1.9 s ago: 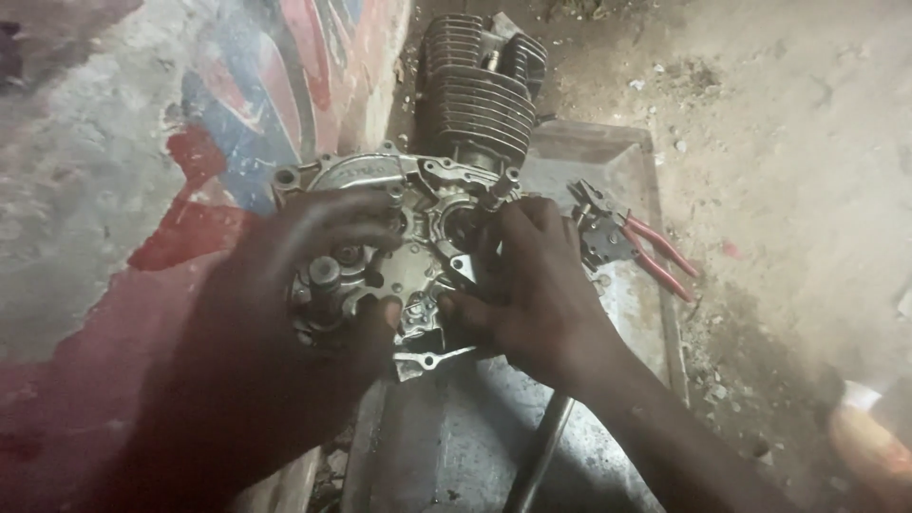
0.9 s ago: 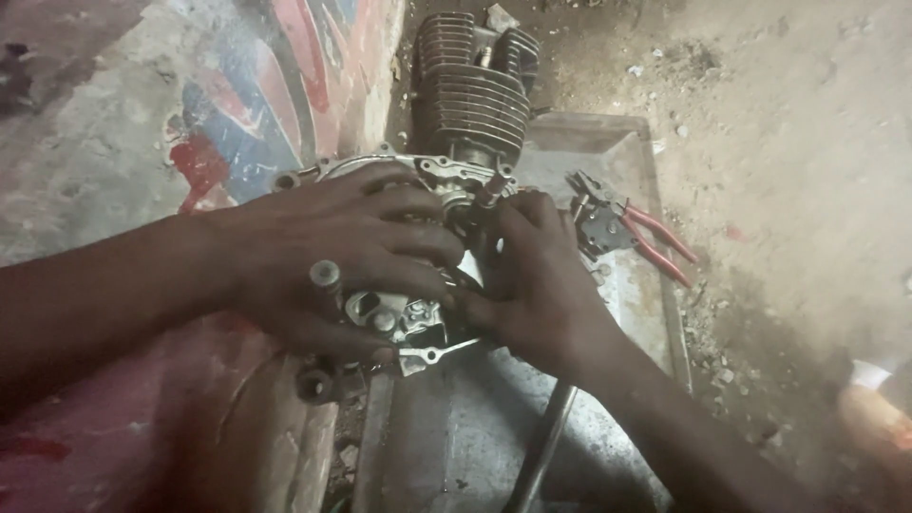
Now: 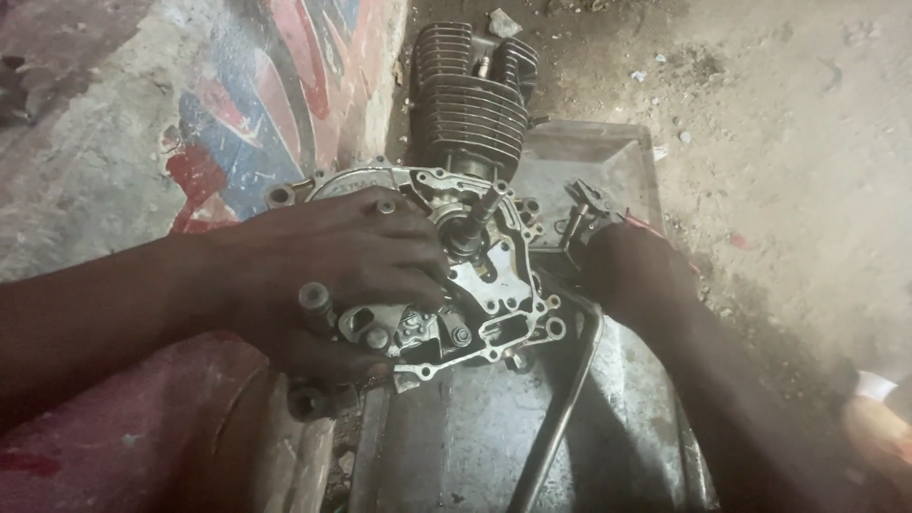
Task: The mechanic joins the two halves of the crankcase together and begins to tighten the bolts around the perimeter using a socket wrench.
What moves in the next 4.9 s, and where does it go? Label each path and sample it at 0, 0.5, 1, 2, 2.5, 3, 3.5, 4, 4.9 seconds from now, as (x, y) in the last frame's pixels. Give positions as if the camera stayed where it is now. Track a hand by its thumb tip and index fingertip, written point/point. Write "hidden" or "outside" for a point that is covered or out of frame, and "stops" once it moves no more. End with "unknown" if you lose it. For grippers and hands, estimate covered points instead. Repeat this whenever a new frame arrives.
Y-shaped three-way socket wrench: (577, 228) (578, 231) (599, 172) (594, 257) (514, 288) (476, 336) (492, 313) (485, 281) (507, 320)
left hand: (388, 366)/(426, 323) (388, 368)/(433, 320) (383, 372)/(428, 329) (381, 390)/(432, 337) (373, 380)/(425, 335) (384, 385)/(441, 331) (392, 374)/(411, 328) stops
right hand: (578, 255)/(599, 292) (552, 261)/(577, 293) (639, 176)/(629, 168) (647, 157)/(626, 192) (525, 235)/(510, 270) (481, 338)/(465, 333) (463, 352)/(455, 290) (464, 301)/(480, 358) (486, 310)/(472, 317)

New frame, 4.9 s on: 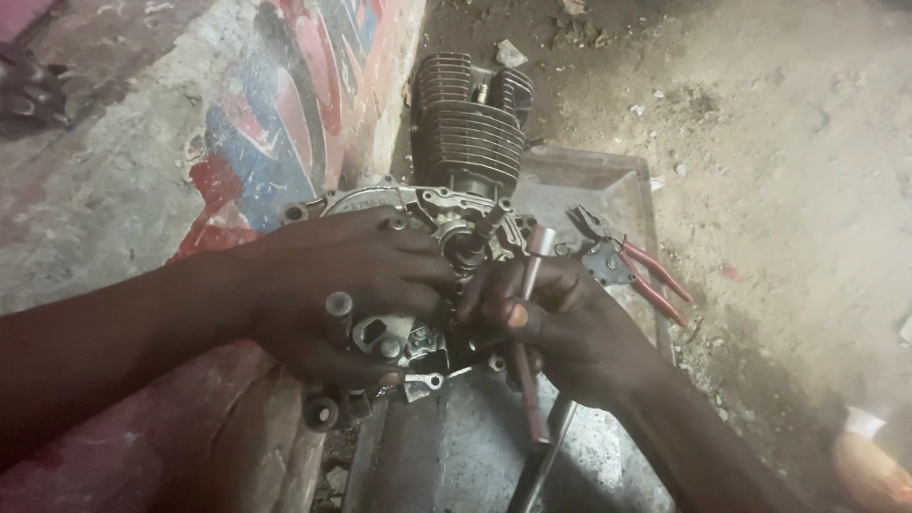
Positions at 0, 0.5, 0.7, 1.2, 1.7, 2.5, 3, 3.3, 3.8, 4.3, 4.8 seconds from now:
Y-shaped three-way socket wrench: (517, 325) (484, 314) (485, 304) (505, 254) (505, 298) (520, 291) (556, 252) (607, 400) (552, 440) (542, 428) (547, 428)
left hand: (402, 373)/(432, 337) (404, 373)/(475, 325) (401, 369)/(441, 329) (405, 374)/(448, 332) (408, 374)/(444, 326) (412, 373)/(468, 326) (413, 369)/(461, 325) (409, 373)/(445, 325) (413, 371)/(440, 338) stops
right hand: (496, 317)/(481, 323) (482, 313)/(465, 310) (481, 323)/(472, 308) (503, 280)/(537, 291) (496, 333)/(487, 350) (486, 262)/(472, 252) (556, 238)/(534, 252) (477, 334)/(483, 276) (460, 346)/(487, 277) (457, 336)/(490, 291) (472, 338)/(492, 291)

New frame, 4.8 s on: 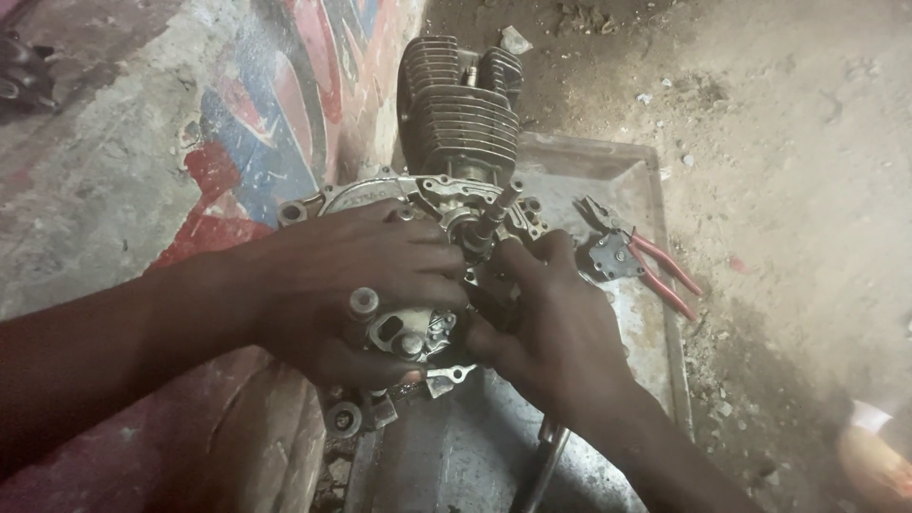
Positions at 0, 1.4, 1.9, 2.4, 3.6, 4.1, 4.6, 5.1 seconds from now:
Y-shaped three-way socket wrench: (550, 427) (545, 424) (570, 432) (563, 436) (570, 434) (624, 354) (561, 444) (628, 355)
left hand: (408, 365)/(440, 329) (411, 373)/(458, 315) (410, 370)/(415, 330) (414, 376)/(432, 331) (411, 374)/(454, 320) (414, 373)/(446, 321) (409, 367)/(438, 336) (407, 370)/(453, 334)
right hand: (473, 334)/(494, 287) (477, 324)/(484, 272) (477, 325)/(486, 282) (463, 325)/(492, 274) stops

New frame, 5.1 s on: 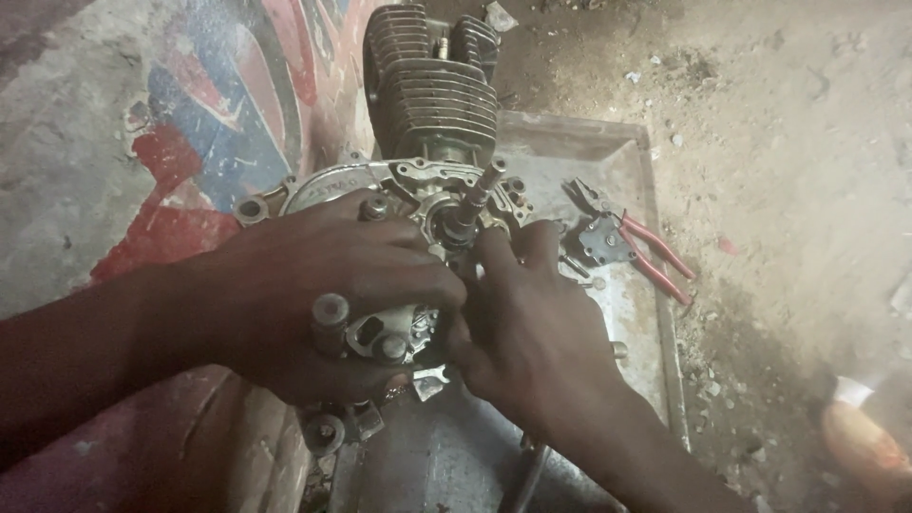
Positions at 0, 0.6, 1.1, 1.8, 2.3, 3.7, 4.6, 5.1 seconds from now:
Y-shaped three-way socket wrench: (617, 352) (620, 355) (620, 359) (539, 439) (604, 292) (532, 296) (540, 282) (543, 253)
left hand: (385, 374)/(433, 336) (380, 369)/(430, 335) (391, 373)/(414, 334) (398, 380)/(406, 342) (387, 384)/(386, 339) (389, 371)/(405, 332) (389, 356)/(406, 328) (393, 364)/(431, 309)
right hand: (450, 320)/(477, 274) (444, 316)/(478, 278) (451, 313)/(479, 273) (458, 324)/(472, 265) (611, 232)/(635, 125) (507, 266)/(493, 263) (523, 250)/(502, 237) (534, 219)/(518, 242)

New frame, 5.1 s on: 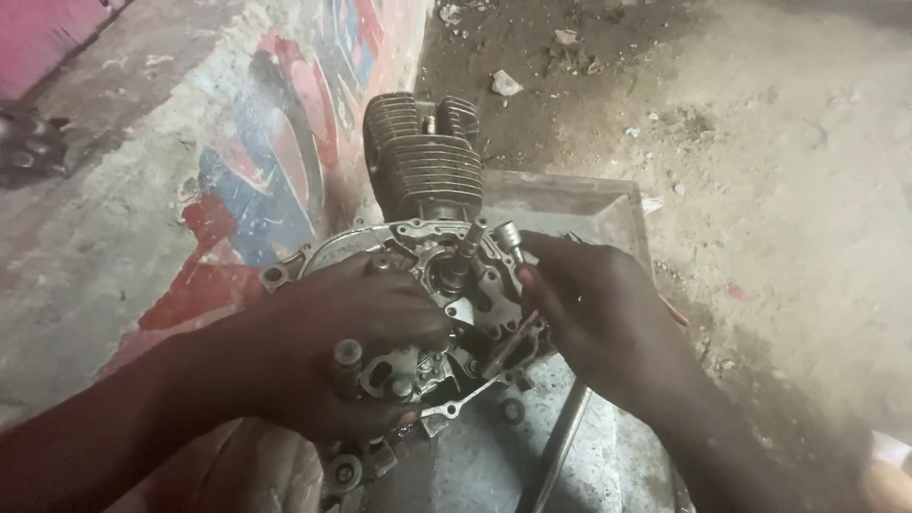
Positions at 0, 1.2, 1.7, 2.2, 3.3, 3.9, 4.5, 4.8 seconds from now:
motorcycle engine crankcase with finned cylinder: (420, 305) (416, 285) (420, 287) (416, 286) (415, 288) (413, 289) (420, 288) (421, 286)
Y-shaped three-way socket wrench: (536, 306) (525, 288) (541, 267) (516, 290) (518, 299) (542, 327) (519, 303) (515, 337)
left hand: (399, 409)/(434, 358) (403, 315)/(408, 245) (419, 324)/(414, 256) (414, 323)/(410, 244) (411, 317)/(406, 238) (402, 312)/(404, 242) (415, 321)/(418, 246) (414, 320)/(417, 244)
right hand: (527, 275)/(513, 296) (518, 274)/(502, 300) (533, 260)/(524, 259) (500, 316)/(481, 297) (518, 306)/(487, 325) (508, 323)/(477, 284) (541, 307)/(538, 337) (489, 317)/(510, 346)

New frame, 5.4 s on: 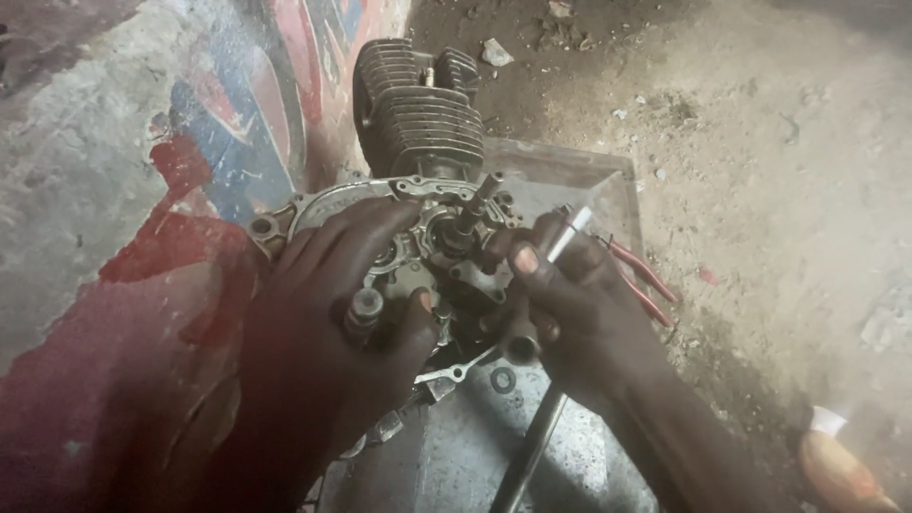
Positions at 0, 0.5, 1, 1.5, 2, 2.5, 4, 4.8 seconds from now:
Y-shaped three-way socket wrench: (530, 285) (499, 296) (517, 268) (520, 283) (527, 267) (547, 278) (523, 191) (546, 191)
left hand: (413, 299)/(415, 212) (410, 295)/(418, 207) (420, 289)/(418, 203) (427, 283)/(418, 208) (442, 276)/(426, 210) (425, 279)/(423, 203) (411, 277)/(413, 216) (414, 263)/(412, 207)
right hand: (515, 252)/(499, 260) (497, 288)/(496, 294) (514, 298)/(543, 321) (493, 252)/(490, 308) (517, 249)/(516, 250) (548, 245)/(513, 249) (479, 305)/(476, 304) (499, 310)/(489, 308)

